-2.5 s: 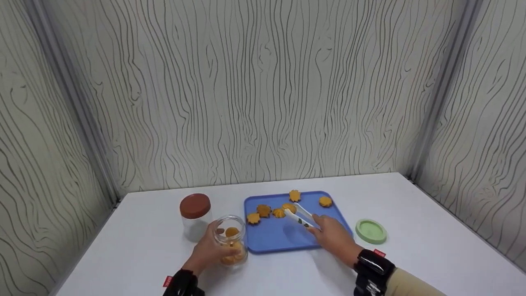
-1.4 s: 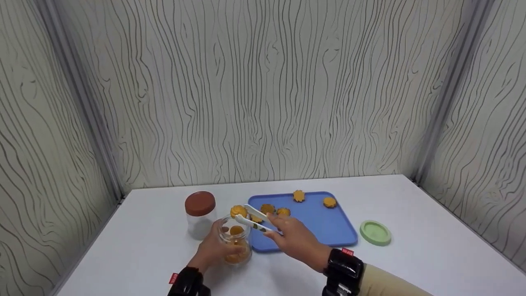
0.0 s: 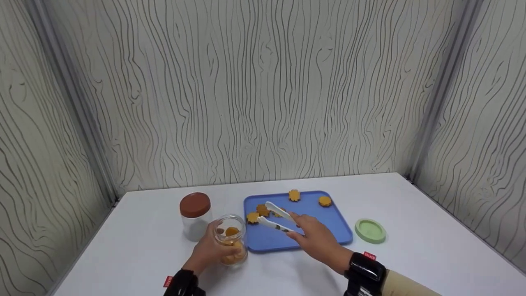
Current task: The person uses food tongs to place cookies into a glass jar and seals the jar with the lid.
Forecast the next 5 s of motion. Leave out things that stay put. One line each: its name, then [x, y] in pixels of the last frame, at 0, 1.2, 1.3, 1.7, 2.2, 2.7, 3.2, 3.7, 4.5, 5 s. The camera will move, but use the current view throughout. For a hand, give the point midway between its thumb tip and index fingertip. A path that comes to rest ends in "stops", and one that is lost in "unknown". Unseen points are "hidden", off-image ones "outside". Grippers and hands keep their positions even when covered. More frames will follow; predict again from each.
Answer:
white-tipped metal tongs: [285, 223] [323, 225] [326, 226] [338, 228] [349, 232] [354, 233] [355, 231] [357, 228] [360, 232] [360, 232]
light green lid: [370, 230] [370, 230] [370, 230] [370, 230] [370, 230] [370, 230] [370, 230] [370, 230] [370, 220] [361, 213]
right hand: [293, 231] [329, 235] [332, 235] [344, 239] [354, 243] [359, 245] [360, 243] [361, 239] [370, 219] unknown

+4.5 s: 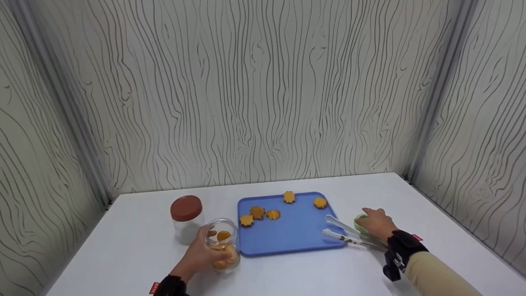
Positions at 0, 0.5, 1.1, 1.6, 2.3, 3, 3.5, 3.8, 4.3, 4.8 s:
light green lid: [364, 222] [355, 215] [343, 207] [321, 210] [290, 214] [268, 220] [252, 226] [243, 229] [233, 233] [225, 234]

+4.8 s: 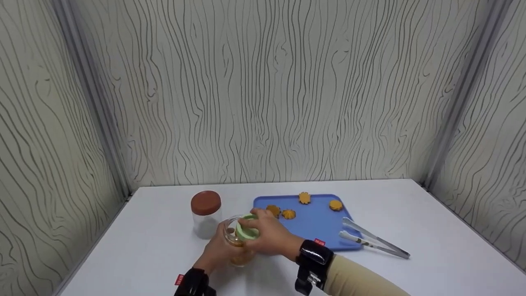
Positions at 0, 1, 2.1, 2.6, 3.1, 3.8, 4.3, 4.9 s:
light green lid: [247, 229] [239, 225] [235, 225] [234, 224] [232, 224] [230, 223] [233, 224] [236, 226]
right hand: [247, 239] [238, 236] [233, 234] [234, 233] [235, 228] [237, 225] [234, 235] [243, 237]

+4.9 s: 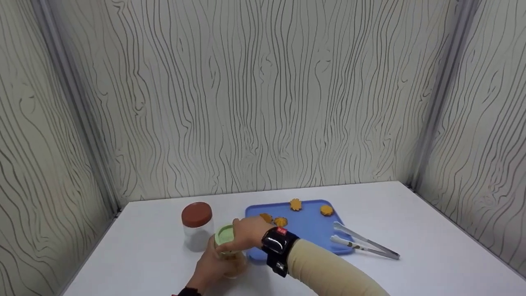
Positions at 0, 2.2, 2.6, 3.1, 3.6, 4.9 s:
light green lid: [228, 236] [225, 232] [226, 225] [226, 217] [226, 210] [225, 206]
glass jar with cookies: [232, 258] [229, 256] [228, 248] [227, 237] [228, 229] [229, 220]
left hand: [238, 256] [235, 249] [226, 255] [213, 261] [199, 263] unknown
right hand: [235, 247] [226, 245] [229, 239] [230, 231] [232, 219] unknown

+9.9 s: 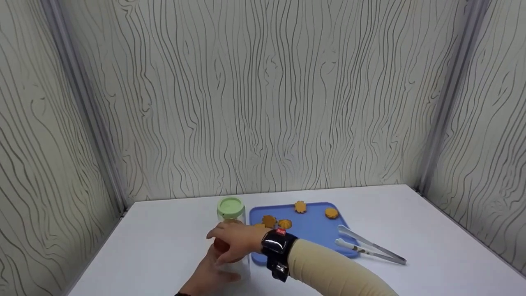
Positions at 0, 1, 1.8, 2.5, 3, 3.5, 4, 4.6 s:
reddish-brown lid: [224, 245] [227, 244] [256, 227] [275, 226] [292, 226] [301, 224] [314, 219] [333, 213]
right hand: [219, 259] [232, 256] [257, 236] [277, 235] [293, 235] [301, 232] [315, 226] [335, 218]

